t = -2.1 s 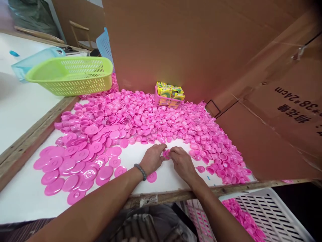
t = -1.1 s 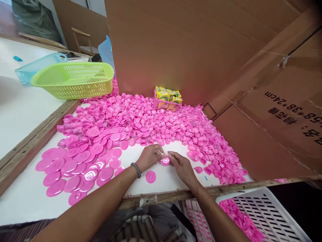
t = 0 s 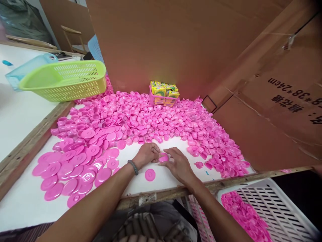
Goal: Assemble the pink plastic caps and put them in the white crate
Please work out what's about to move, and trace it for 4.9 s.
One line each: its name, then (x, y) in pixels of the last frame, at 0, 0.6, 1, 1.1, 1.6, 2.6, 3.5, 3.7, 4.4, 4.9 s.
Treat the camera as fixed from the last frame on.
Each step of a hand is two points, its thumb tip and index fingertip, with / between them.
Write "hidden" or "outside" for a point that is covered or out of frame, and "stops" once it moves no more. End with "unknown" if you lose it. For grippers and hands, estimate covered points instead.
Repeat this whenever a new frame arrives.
pink plastic disc: (150, 175) (150, 175) (150, 175) (150, 175) (150, 175) (150, 175) (166, 165) (167, 160) (165, 157) (165, 158)
small pink plastic cap: (199, 165) (199, 165) (199, 165) (199, 165) (199, 165) (199, 165) (195, 162) (183, 158) (167, 158) (166, 159)
left hand: (165, 154)/(160, 152) (166, 159)/(162, 155) (165, 159)/(160, 156) (164, 159)/(160, 156) (164, 157)/(161, 154) (165, 161)/(158, 159) (167, 170)/(167, 162) (168, 162)/(169, 156) (168, 162)/(168, 152) (165, 161)/(168, 153)
right hand: (163, 159)/(163, 152) (162, 165)/(163, 159) (162, 164)/(163, 158) (162, 163)/(163, 158) (162, 160)/(167, 161) (163, 165)/(164, 160) (194, 161)/(192, 159) (184, 160)/(182, 151) (172, 161)/(165, 163) (171, 163)/(165, 164)

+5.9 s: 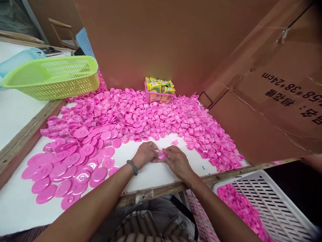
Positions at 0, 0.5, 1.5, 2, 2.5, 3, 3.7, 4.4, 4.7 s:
pink plastic disc: (162, 155) (162, 154) (159, 156) (160, 157) (162, 152) (160, 153) (167, 172) hidden hidden
left hand: (164, 153)/(158, 149) (164, 154)/(160, 148) (158, 153)/(159, 152) (161, 152)/(160, 155) (159, 151)/(158, 151) (162, 150)/(157, 149) (151, 142)/(149, 142) (147, 142)/(146, 143) (154, 143)/(152, 147)
right hand: (162, 158)/(160, 154) (165, 156)/(163, 150) (161, 156)/(161, 158) (160, 160)/(161, 160) (166, 155)/(164, 148) (162, 155)/(159, 152) (189, 165)/(188, 159) unknown

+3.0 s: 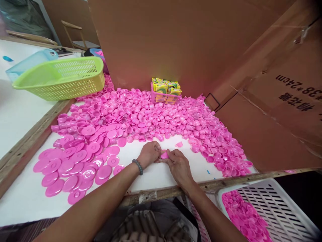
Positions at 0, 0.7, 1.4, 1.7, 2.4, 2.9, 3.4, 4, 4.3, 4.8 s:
pink plastic disc: (164, 155) (171, 174) hidden hidden hidden hidden hidden hidden hidden hidden
small pink plastic cap: (179, 144) (179, 144) (179, 144) (179, 144) (175, 147) (177, 148) (179, 148) (179, 149) (178, 149) (174, 151)
small pink plastic cap: hidden hidden hidden (159, 154) (162, 152) (170, 149) stops
left hand: (166, 152)/(161, 151) (155, 143)/(154, 143) (151, 143)/(150, 144) (158, 145)/(157, 149) (165, 154)/(162, 146) (139, 130)/(136, 128) (156, 134)/(153, 124) (127, 147)/(126, 135) (136, 148)/(137, 145) (149, 151)/(147, 150)
right hand: (166, 156)/(164, 154) (194, 169)/(193, 162) unknown

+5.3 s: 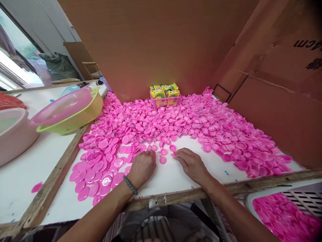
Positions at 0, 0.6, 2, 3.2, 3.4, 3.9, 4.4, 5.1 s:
pink plastic disc: (163, 160) (171, 162) (170, 165) (170, 161) stops
left hand: (153, 159)/(153, 157) (167, 160)/(167, 158) (172, 161)/(167, 160) (168, 160)/(172, 157) (169, 159)/(172, 158) (168, 159)/(167, 161) (171, 159)/(167, 158) (170, 157)/(166, 159)
right hand: (176, 159)/(173, 161) (179, 158)/(178, 161) (172, 169)/(168, 161) (171, 163)/(173, 166) (172, 162)/(172, 164) (174, 165)/(171, 161) stops

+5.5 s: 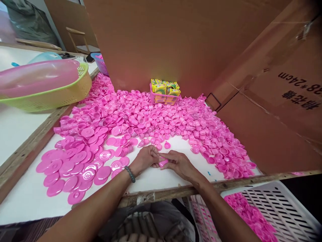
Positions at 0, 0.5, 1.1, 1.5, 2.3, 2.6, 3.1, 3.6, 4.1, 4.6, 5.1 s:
small pink plastic cap: (167, 145) (167, 145) (167, 145) (167, 148) (169, 160) (162, 153) (164, 163) (158, 162) (157, 163) hidden hidden
pink plastic disc: hidden hidden hidden hidden (157, 158) (157, 158) (159, 167) (156, 162) (155, 162) (164, 171) (162, 168)
pink plastic disc: hidden hidden hidden (136, 165) (127, 173) (122, 177) stops
left hand: (166, 159)/(159, 155) (167, 159)/(161, 157) (159, 153)/(159, 148) (135, 166)/(132, 160) (150, 161)/(149, 155) (147, 156)/(143, 158) (158, 171)/(155, 165) (155, 170)/(154, 162) (157, 169)/(155, 162) (164, 170)/(158, 170) (161, 166)/(158, 166)
right hand: (162, 166)/(159, 156) (163, 165)/(162, 161) (211, 177)/(210, 171) (168, 151)/(165, 150) (170, 163)/(166, 165) (164, 157)/(159, 159) (168, 169)/(162, 168) (163, 168)/(157, 171) (163, 168)/(160, 173) (166, 165)/(162, 165) (166, 167)/(164, 171)

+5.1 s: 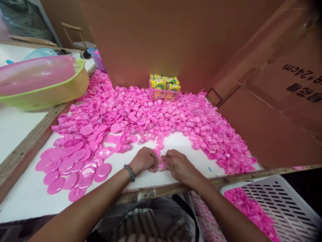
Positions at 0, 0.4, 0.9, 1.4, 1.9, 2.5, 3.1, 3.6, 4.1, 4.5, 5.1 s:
pink plastic disc: hidden hidden hidden hidden hidden (145, 148) (167, 158) (166, 157) (163, 156) (163, 156) (165, 160)
small pink plastic cap: hidden hidden hidden hidden hidden hidden (169, 146) (176, 158) (167, 155) (165, 156) hidden
left hand: (162, 163)/(158, 162) (165, 165)/(159, 159) (164, 166)/(158, 158) (168, 169)/(161, 163) (128, 149)/(122, 144) (143, 150)/(144, 144) (166, 162)/(164, 154) (166, 159)/(168, 150) (164, 160)/(166, 150) (163, 159)/(165, 149) (166, 158)/(164, 156)
right hand: (166, 163)/(165, 167) (165, 165)/(166, 164) (169, 167)/(164, 168) (164, 168)/(164, 166) (214, 175)/(211, 170) (169, 157)/(163, 151) (169, 148)/(166, 141) (177, 159)/(174, 159) (172, 159)/(168, 161) (170, 162)/(164, 160) (172, 156)/(167, 151)

